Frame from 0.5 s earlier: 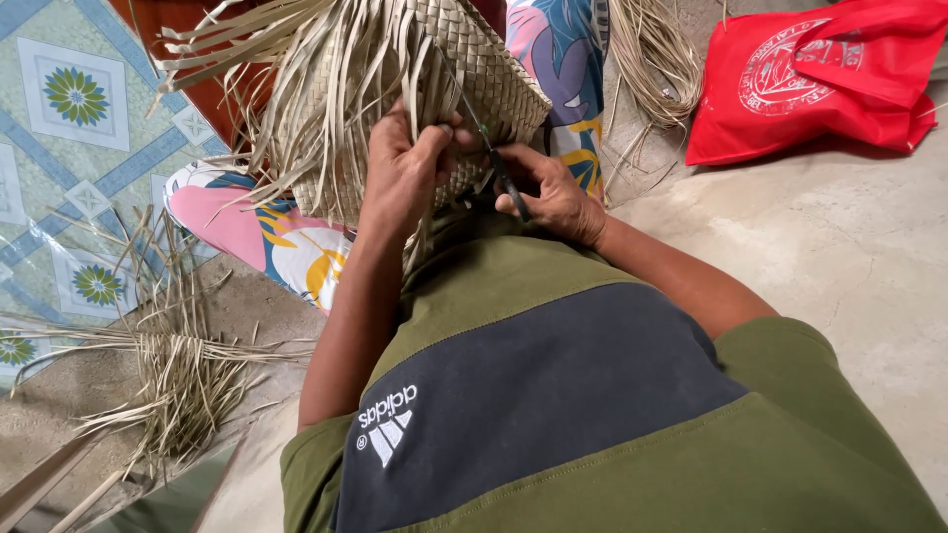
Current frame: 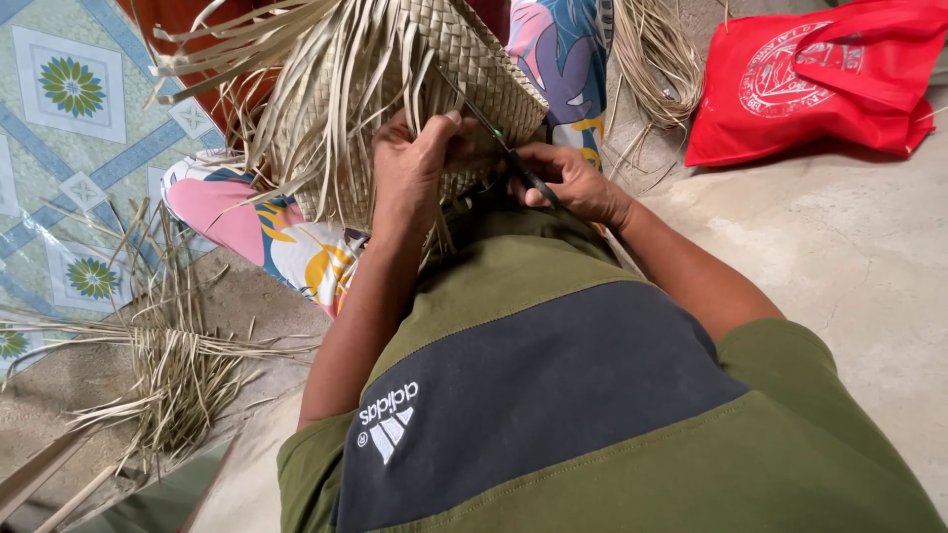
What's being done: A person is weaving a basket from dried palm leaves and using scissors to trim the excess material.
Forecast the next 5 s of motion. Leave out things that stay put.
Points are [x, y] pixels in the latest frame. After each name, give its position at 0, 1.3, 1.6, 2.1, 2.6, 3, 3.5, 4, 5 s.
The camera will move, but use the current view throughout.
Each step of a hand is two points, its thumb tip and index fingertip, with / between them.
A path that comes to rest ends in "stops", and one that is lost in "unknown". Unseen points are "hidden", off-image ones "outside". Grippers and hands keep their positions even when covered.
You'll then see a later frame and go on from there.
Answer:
black-handled scissors: [502, 144] [517, 148] [517, 152] [511, 150] [508, 147] [494, 137] [486, 141] [483, 140] [510, 153]
woven palm leaf basket: [397, 92] [388, 97] [384, 96] stops
left hand: [454, 117]/[458, 119] [444, 106]/[444, 108] [439, 105]/[441, 108] [438, 108]/[440, 112] [439, 109]/[441, 112] [441, 115]/[443, 115] [435, 119]/[438, 119] [438, 124]/[437, 121] [423, 119]/[433, 124]
right hand: [525, 204]/[505, 168] [549, 209]/[523, 180] [543, 211]/[520, 175] [537, 208]/[514, 173] [534, 202]/[512, 169] [514, 199]/[498, 167] [503, 199]/[489, 167] [515, 202]/[493, 175] [550, 223]/[522, 192]

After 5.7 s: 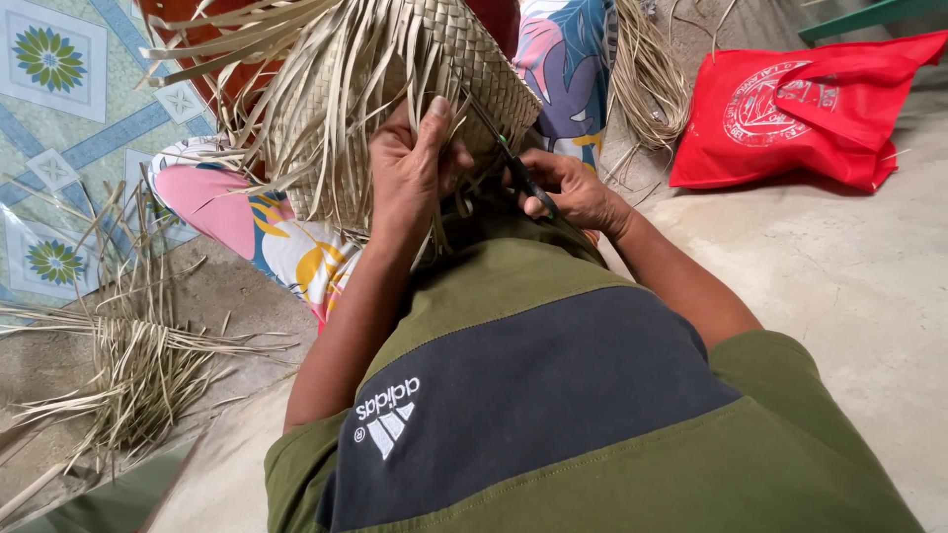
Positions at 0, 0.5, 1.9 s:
left hand: [441, 109]/[457, 124] [435, 103]/[437, 97] [442, 123]/[442, 108]
right hand: [527, 211]/[512, 181] [523, 213]/[509, 182] [508, 218]/[497, 185]

